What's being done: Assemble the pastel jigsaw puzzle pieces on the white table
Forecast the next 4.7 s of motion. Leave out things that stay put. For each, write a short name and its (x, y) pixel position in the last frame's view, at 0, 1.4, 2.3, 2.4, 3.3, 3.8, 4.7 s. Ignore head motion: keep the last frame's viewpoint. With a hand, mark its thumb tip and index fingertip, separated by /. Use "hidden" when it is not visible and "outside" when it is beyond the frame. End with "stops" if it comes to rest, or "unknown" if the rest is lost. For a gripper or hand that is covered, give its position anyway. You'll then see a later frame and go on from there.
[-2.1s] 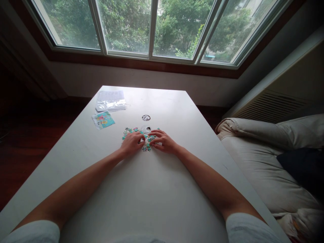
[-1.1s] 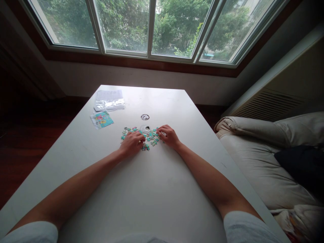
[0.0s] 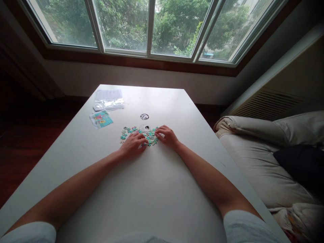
left hand: (145, 146)/(149, 144) (145, 147)/(148, 147) (133, 132)/(135, 132) (133, 132)/(135, 132) (134, 133)/(137, 130) (135, 133)/(138, 129) (136, 135)/(140, 132)
right hand: (156, 135)/(155, 136) (153, 141)/(152, 141) (151, 141)/(152, 139) (150, 141)/(152, 139) (151, 140)/(152, 138) (151, 140)/(152, 138) (161, 128)/(162, 127)

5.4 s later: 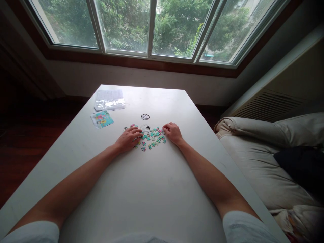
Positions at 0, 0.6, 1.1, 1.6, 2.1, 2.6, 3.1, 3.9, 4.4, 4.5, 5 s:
left hand: (140, 138)/(144, 137) (139, 138)/(144, 137) (137, 135)/(141, 133) (125, 128)/(127, 126) (136, 136)/(137, 134) stops
right hand: (164, 128)/(163, 129) (164, 129)/(163, 130) (164, 129)/(163, 130) (164, 129)/(163, 130) (164, 129)/(163, 130) (164, 129)/(163, 130) (164, 129)/(163, 130) (164, 129)/(163, 130) (161, 130)/(160, 131) (160, 131)/(160, 131) (154, 146)/(154, 142)

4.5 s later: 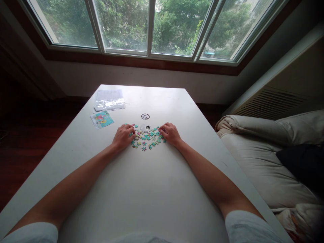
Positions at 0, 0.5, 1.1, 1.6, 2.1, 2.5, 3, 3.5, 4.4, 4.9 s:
left hand: (134, 134)/(135, 135) (136, 136)/(136, 135) (135, 134)/(136, 134) (142, 140)/(143, 139) (144, 145)/(147, 146) (141, 143)/(144, 143) (141, 144)/(145, 144) (139, 144)/(140, 145) (139, 138)/(143, 138) (136, 137)/(138, 138)
right hand: (160, 130)/(160, 131) (154, 146)/(154, 142) (152, 146)/(152, 143) (156, 142)/(154, 140) (157, 138)/(155, 138) (153, 141)/(149, 139) (153, 141)/(150, 138) (152, 143)/(148, 139) (150, 144)/(148, 142) (150, 144)/(150, 143)

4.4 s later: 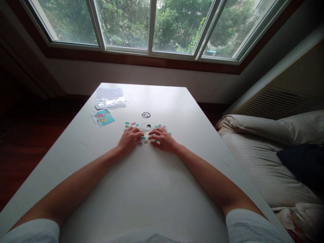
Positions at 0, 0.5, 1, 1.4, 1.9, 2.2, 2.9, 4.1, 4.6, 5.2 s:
left hand: (140, 137)/(144, 137) (137, 136)/(139, 137) (141, 137)/(144, 135) (141, 136)/(143, 136) (140, 135)/(141, 136) (141, 136)/(143, 136) (142, 138)/(145, 138) (145, 142)/(149, 140) (144, 142)/(146, 139) (146, 144)/(150, 143)
right hand: (152, 143)/(149, 141) (151, 143)/(151, 142) (150, 142)/(143, 136) (151, 139)/(143, 133) (148, 141)/(145, 132) (149, 137)/(150, 136) (153, 135)/(150, 134) (153, 137)/(153, 135) (152, 135)/(150, 136) (151, 134)/(149, 134)

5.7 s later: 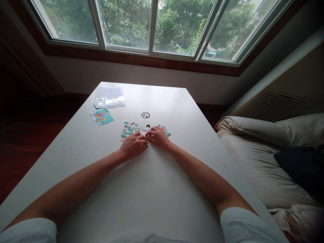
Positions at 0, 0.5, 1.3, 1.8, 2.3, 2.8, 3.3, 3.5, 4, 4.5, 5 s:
left hand: (146, 143)/(146, 146) (146, 142)/(146, 145) (140, 144)/(144, 131) (138, 140)/(138, 126) (138, 138)/(138, 127) (139, 139)/(139, 128) (137, 137)/(136, 126) (138, 136)/(136, 126) (139, 138)/(139, 128) (141, 145)/(141, 128) (139, 139)/(139, 127)
right hand: (147, 137)/(147, 138) (151, 133)/(149, 134) (162, 127)/(161, 123) (158, 131)/(158, 127) (160, 132)/(157, 130) (159, 131)/(157, 130) (169, 125)/(169, 123) (168, 126)/(168, 125) (167, 124)/(167, 123) (160, 130)/(164, 122) (152, 136)/(156, 126)

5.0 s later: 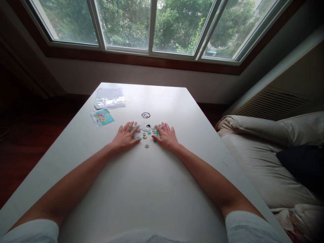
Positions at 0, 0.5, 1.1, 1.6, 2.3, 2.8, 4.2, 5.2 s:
pastel jigsaw piece: hidden hidden hidden (125, 133) (130, 135) (130, 134) (132, 135) (144, 138)
left hand: (140, 139)/(139, 127) (135, 129)/(136, 123) (131, 142)/(132, 124) (130, 136)/(128, 134) (131, 137)/(131, 136) (130, 136)/(129, 135) (130, 135)/(131, 135) (141, 139)/(142, 140)
right hand: (153, 136)/(156, 126) (151, 135)/(154, 125) (150, 140)/(148, 131) (153, 137)/(150, 132) (153, 137)/(150, 133) (153, 137)/(150, 133) (153, 137)/(150, 133) (146, 139)/(147, 140)

